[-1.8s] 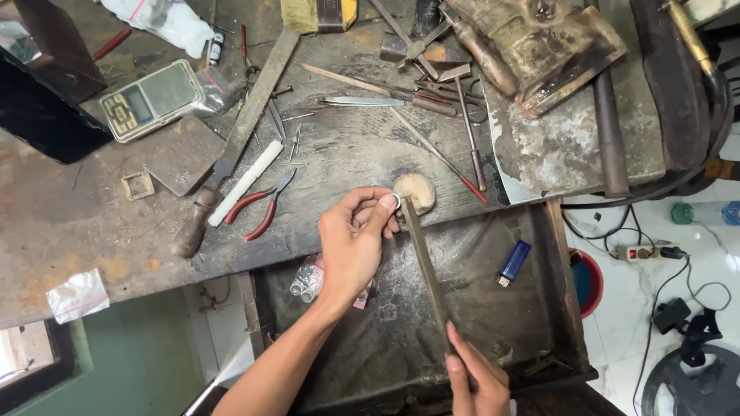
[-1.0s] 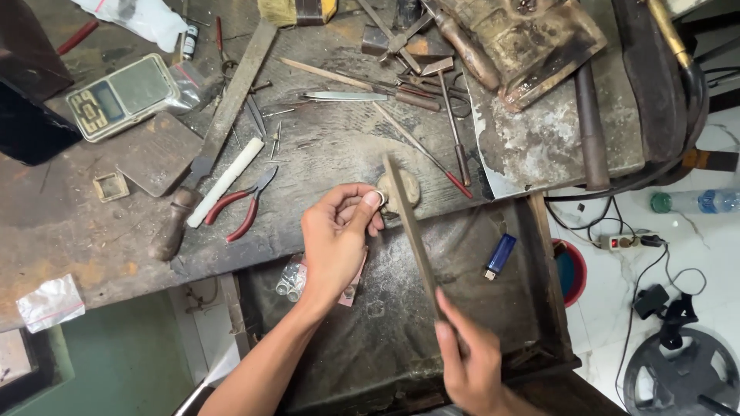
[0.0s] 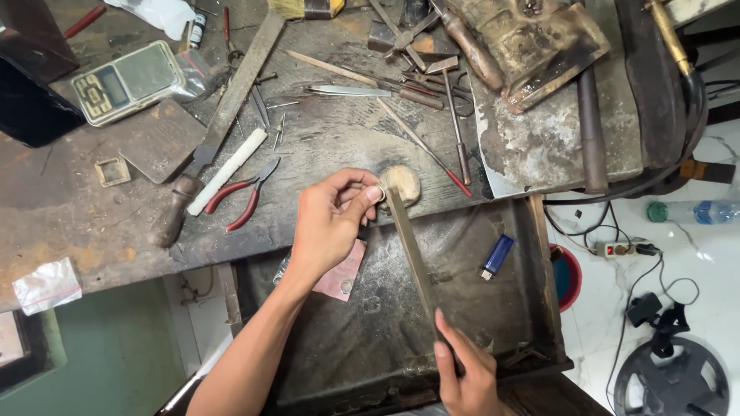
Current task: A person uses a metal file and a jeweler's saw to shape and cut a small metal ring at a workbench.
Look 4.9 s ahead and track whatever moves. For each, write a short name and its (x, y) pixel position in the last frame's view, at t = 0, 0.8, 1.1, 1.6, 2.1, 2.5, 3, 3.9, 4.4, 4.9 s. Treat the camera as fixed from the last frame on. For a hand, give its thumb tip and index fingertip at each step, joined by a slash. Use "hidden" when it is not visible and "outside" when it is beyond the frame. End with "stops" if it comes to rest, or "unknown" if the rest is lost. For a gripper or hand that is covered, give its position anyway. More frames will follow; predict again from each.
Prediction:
long flat metal file: (447, 339) (392, 207) (416, 228) (426, 291) (442, 256) (469, 291) (464, 307) (429, 173) stops
small silver ring: (380, 193) (378, 193) (383, 193) (380, 197) (376, 200) (373, 197) (377, 204) (397, 217) (399, 221) (404, 217)
left hand: (377, 191)/(380, 189) (381, 196)/(378, 189) (381, 192)/(383, 192) (378, 191)/(384, 191) (369, 204)/(372, 190) (373, 208)/(373, 186) (372, 214)/(378, 194) (401, 230)/(387, 187) stops
right hand: (439, 345)/(443, 316) (399, 226)/(398, 188) (418, 258)/(423, 222) (424, 302)/(423, 272) (437, 272)/(446, 236) (458, 302)/(482, 275) (450, 306)/(468, 279) (405, 218)/(407, 211) (408, 224)/(407, 221) (410, 222)/(411, 221)

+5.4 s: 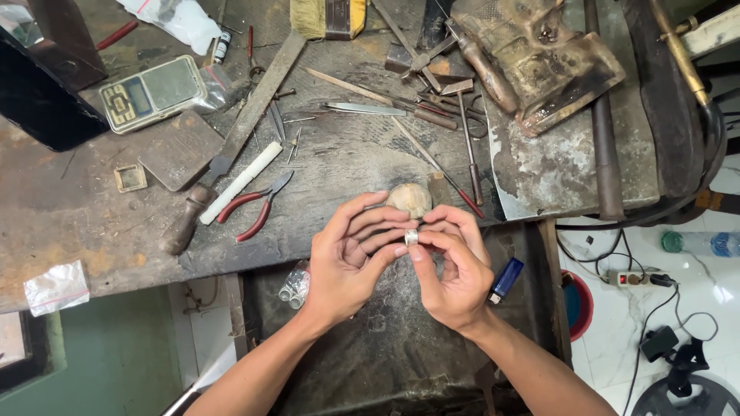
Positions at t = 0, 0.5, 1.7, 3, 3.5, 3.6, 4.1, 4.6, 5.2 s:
long flat metal file: (439, 191) (439, 191) (439, 191) (439, 191) (439, 191) (439, 191) (439, 191) (455, 360) (413, 248)
small silver ring: (412, 237) (411, 236) (413, 239) (409, 231) (390, 217) (388, 210) stops
left hand: (408, 247)/(387, 195) (405, 247)/(387, 192) (407, 249)/(389, 195) (405, 238)/(406, 221) (392, 225)/(385, 199) (394, 222)/(386, 195) (391, 215)/(386, 191) (385, 206)/(389, 205) (387, 206)/(393, 200)
right hand: (417, 242)/(418, 237) (415, 241)/(417, 241) (412, 244)/(419, 245) (415, 238)/(419, 222) (420, 247)/(424, 235) (437, 264)/(441, 253) (454, 356)/(471, 317) (446, 383)/(453, 346) (413, 268)/(412, 229)

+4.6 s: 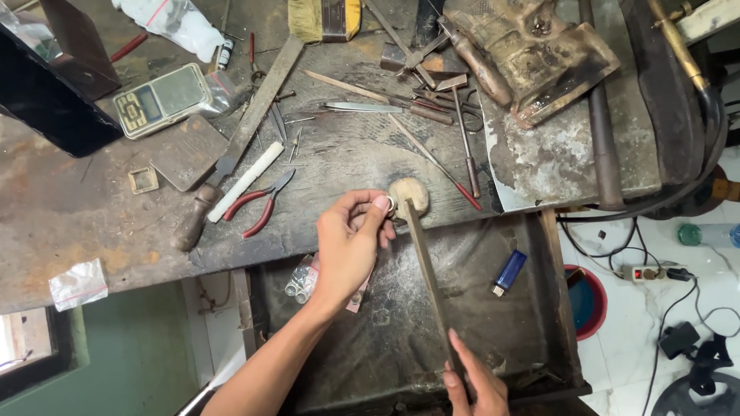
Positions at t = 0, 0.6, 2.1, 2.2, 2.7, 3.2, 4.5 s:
long flat metal file: (451, 347) (408, 239) (441, 338) (434, 340) (399, 225) (399, 232) (434, 345)
right hand: (449, 375)/(455, 339) (411, 260)/(410, 223) (450, 358)/(451, 327) (443, 359)/(446, 326) (401, 240)/(397, 206) (404, 246)/(405, 209) (446, 364)/(445, 336)

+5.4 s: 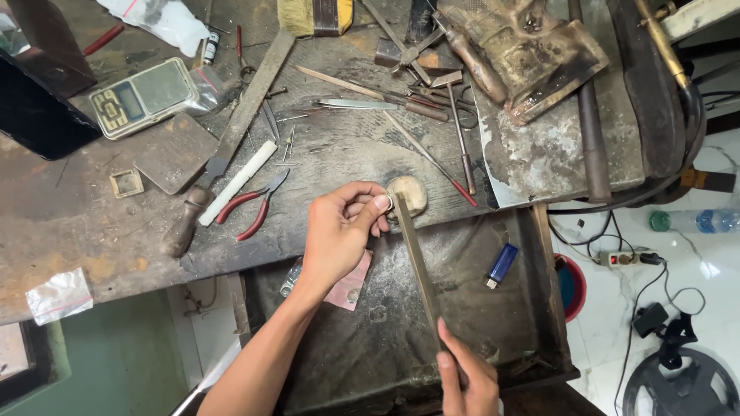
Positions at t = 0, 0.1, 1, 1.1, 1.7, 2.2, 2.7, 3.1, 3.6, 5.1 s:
long flat metal file: (442, 341) (435, 322) (444, 346) (441, 347) (407, 226) (403, 229) (439, 337) (404, 218) (450, 336) (397, 212)
right hand: (443, 355)/(443, 323) (432, 333)/(434, 300) (441, 355)/(439, 333) (440, 356)/(434, 336) (412, 233)/(402, 203) (401, 244)/(406, 204) (439, 351)/(438, 318) (414, 244)/(404, 210) (450, 351)/(450, 320) (399, 228)/(392, 193)

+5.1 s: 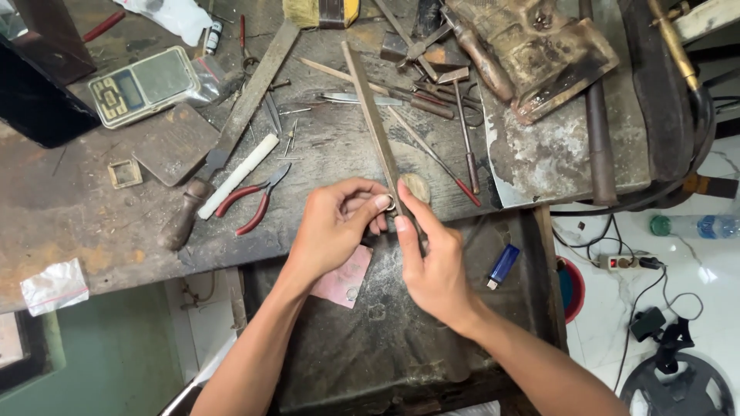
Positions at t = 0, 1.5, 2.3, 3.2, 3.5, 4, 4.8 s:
long flat metal file: (400, 208) (417, 233) (410, 220) (407, 218) (404, 219) (442, 333) (445, 306)
right hand: (402, 224)/(396, 188) (423, 239)/(411, 207) (409, 228)/(402, 191) (409, 227)/(402, 190) (409, 241)/(407, 204) (442, 351)/(443, 319) (443, 324)/(445, 289)

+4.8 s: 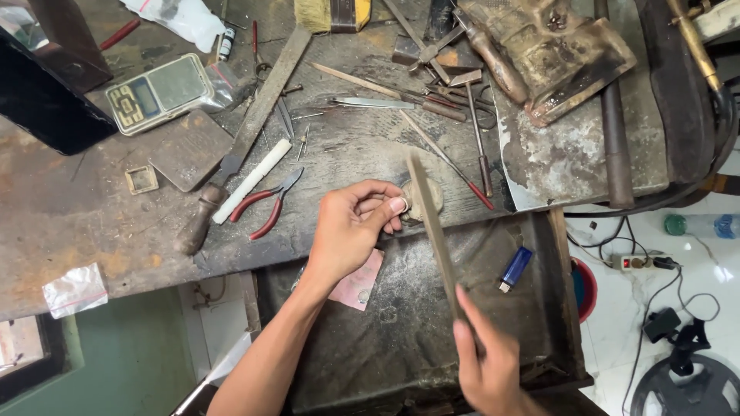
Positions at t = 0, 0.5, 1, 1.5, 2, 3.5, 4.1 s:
long flat metal file: (460, 310) (421, 219) (415, 218) (452, 331) (443, 262) (425, 225) (456, 311)
left hand: (402, 204)/(405, 198) (398, 203)/(403, 195) (401, 204)/(400, 197) (401, 200)/(404, 199) (402, 204)/(404, 200) (396, 201)/(364, 177) (394, 200)/(362, 184)
right hand: (459, 328)/(460, 293) (423, 245)/(418, 209) (421, 233)/(417, 196) (450, 341)/(452, 308) (440, 280)/(441, 241) (418, 242)/(416, 200) (447, 320)/(453, 289)

